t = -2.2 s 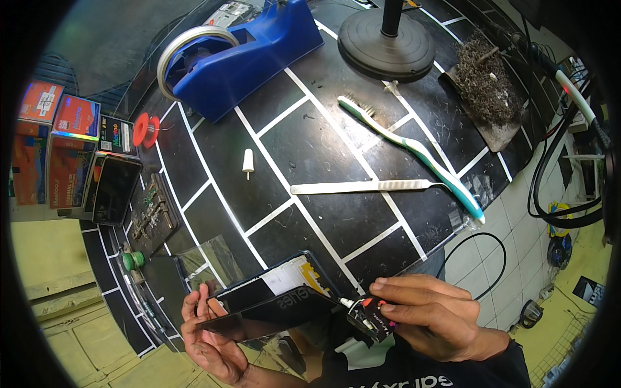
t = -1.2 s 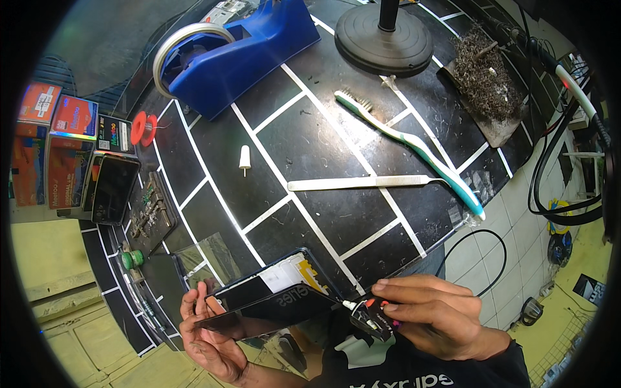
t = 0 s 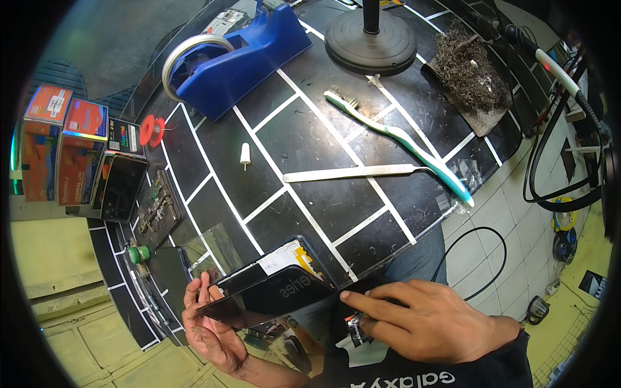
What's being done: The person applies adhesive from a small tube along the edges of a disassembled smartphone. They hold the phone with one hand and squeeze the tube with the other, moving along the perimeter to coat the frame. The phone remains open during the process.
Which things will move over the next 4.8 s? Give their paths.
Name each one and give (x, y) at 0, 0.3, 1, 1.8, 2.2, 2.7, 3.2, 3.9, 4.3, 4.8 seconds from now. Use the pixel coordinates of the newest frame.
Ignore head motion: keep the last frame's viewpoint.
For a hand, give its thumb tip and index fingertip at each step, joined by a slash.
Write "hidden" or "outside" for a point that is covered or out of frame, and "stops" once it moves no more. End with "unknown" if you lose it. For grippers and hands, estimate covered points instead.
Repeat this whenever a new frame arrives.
small black adhesive tube: (359, 330) (374, 349) (285, 148) (227, 225) (227, 225) (227, 225) (227, 225) (227, 225) (227, 225) (236, 234)
opened smartphone with black screen: (268, 288) (268, 288) (269, 282) (250, 295) (250, 292) (252, 284) (249, 290) (252, 286) (251, 284) (260, 284)
left hand: (196, 330)/(202, 301) (199, 330)/(202, 302) (208, 304)/(206, 279) (213, 287)/(217, 266) (210, 282)/(219, 264) (204, 284)/(206, 261) (255, 325)/(194, 266) (251, 318)/(198, 267) (249, 315)/(200, 268) (248, 314)/(198, 268)
right hand: (377, 335)/(369, 320) (395, 351)/(382, 342) (283, 165)/(284, 111) (275, 296)/(236, 280) (286, 304)/(235, 280) (281, 291)/(226, 265) (283, 293)/(219, 266) (278, 292)/(222, 264) (280, 293)/(222, 264) (234, 283)/(196, 248)

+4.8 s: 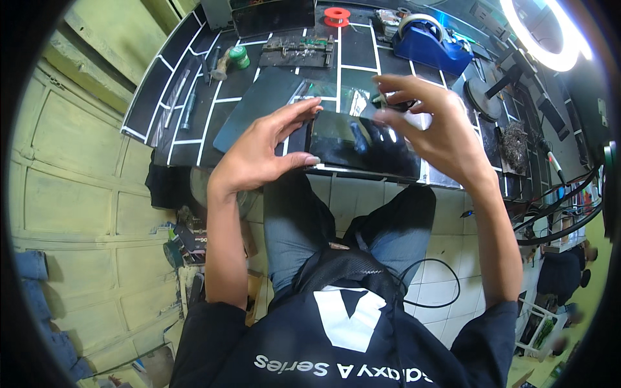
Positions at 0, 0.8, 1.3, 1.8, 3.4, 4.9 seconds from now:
small black adhesive tube: (396, 102) (456, 106) (452, 230) (348, 231) (343, 214) (352, 219)
left hand: (314, 165)/(320, 100) (315, 173)/(318, 106) (314, 177)/(312, 110) (316, 174)/(321, 106) unknown
right hand: (388, 115)/(385, 80) (470, 102)/(458, 96) (436, 225)/(452, 200) (341, 245)/(361, 212) (333, 226)/(355, 203) (346, 231)/(361, 208)

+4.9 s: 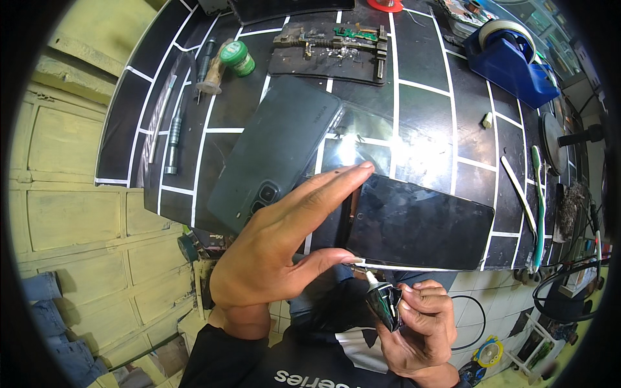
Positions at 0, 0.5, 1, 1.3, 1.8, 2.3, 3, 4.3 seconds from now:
small black adhesive tube: (384, 304) (388, 303) (392, 305) (394, 304) (400, 305) (404, 304) (408, 305) (420, 306)
right hand: (374, 313)/(399, 309) (376, 313)/(404, 310) (381, 313)/(407, 311) (383, 313)/(409, 311) (390, 314)/(414, 312) (392, 315)/(418, 314) (400, 314)/(423, 312) (407, 315)/(433, 313)

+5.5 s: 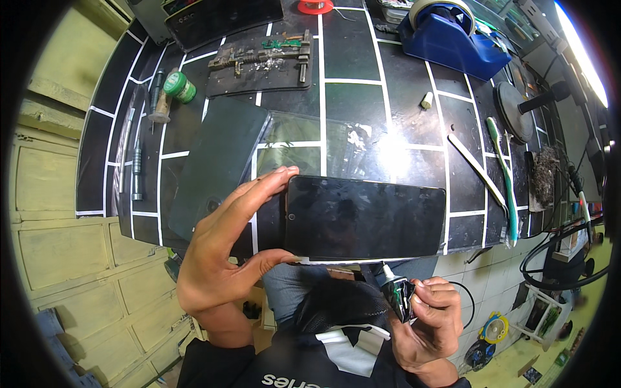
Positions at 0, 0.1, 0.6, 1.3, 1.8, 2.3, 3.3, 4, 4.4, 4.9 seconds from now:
small black adhesive tube: (399, 297) (400, 293) (403, 291) (410, 290) (416, 289) (423, 288) (390, 312) (366, 337) (339, 319) (473, 233)
right hand: (389, 305)/(411, 304) (392, 301)/(414, 299) (390, 301)/(416, 298) (399, 298)/(422, 297) (402, 296)/(427, 297) (411, 299)/(434, 294) (386, 302)/(406, 309) (348, 359)/(379, 337) (331, 322)/(340, 331) (467, 258)/(491, 213)

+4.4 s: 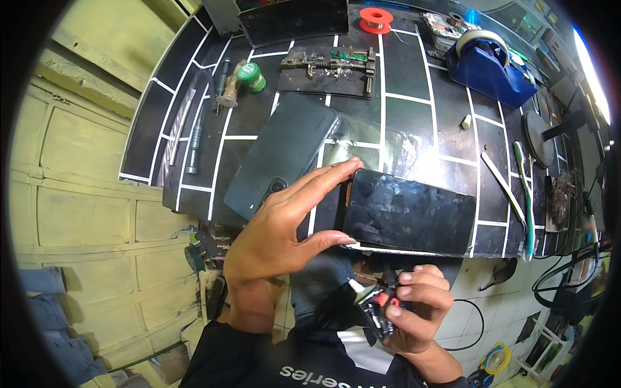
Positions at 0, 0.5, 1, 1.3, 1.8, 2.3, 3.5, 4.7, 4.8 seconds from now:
small black adhesive tube: (376, 308) (497, 238) (494, 230) (491, 231) (396, 287) (384, 267) (379, 261) (380, 266) (381, 267)
opened smartphone with black screen: (409, 214) (409, 215) (409, 215) (405, 216) (393, 219) (386, 220) hidden hidden hidden
left hand: (348, 244)/(353, 159) (346, 245)/(355, 164) (344, 237)/(354, 162) (333, 219)/(346, 154) (340, 220)/(349, 149) (342, 214)/(351, 150) unknown
right hand: (366, 313)/(377, 318) (492, 257)/(512, 224) (487, 247)/(508, 216) (485, 244)/(507, 222) (396, 284)/(413, 290) (385, 268)/(384, 280) (378, 265)/(388, 267) (382, 272)/(385, 278) (383, 274)/(385, 278)

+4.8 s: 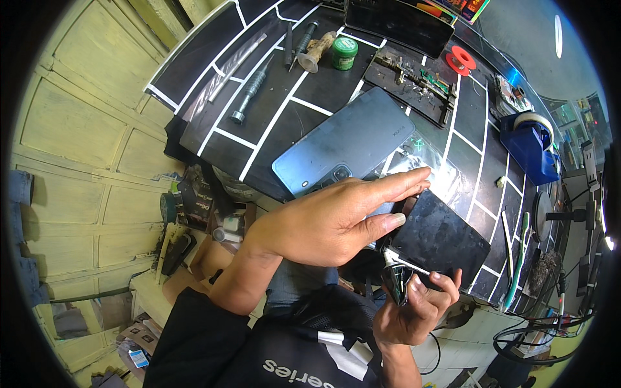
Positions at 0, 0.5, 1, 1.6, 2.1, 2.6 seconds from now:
small black adhesive tube: (396, 280) (394, 282) (396, 287) (396, 287) (395, 286) (399, 323)
right hand: (391, 287)/(402, 292) (392, 290)/(401, 294) (395, 295)/(403, 297) (395, 293)/(403, 296) (394, 293)/(403, 296) (391, 323)/(416, 326)

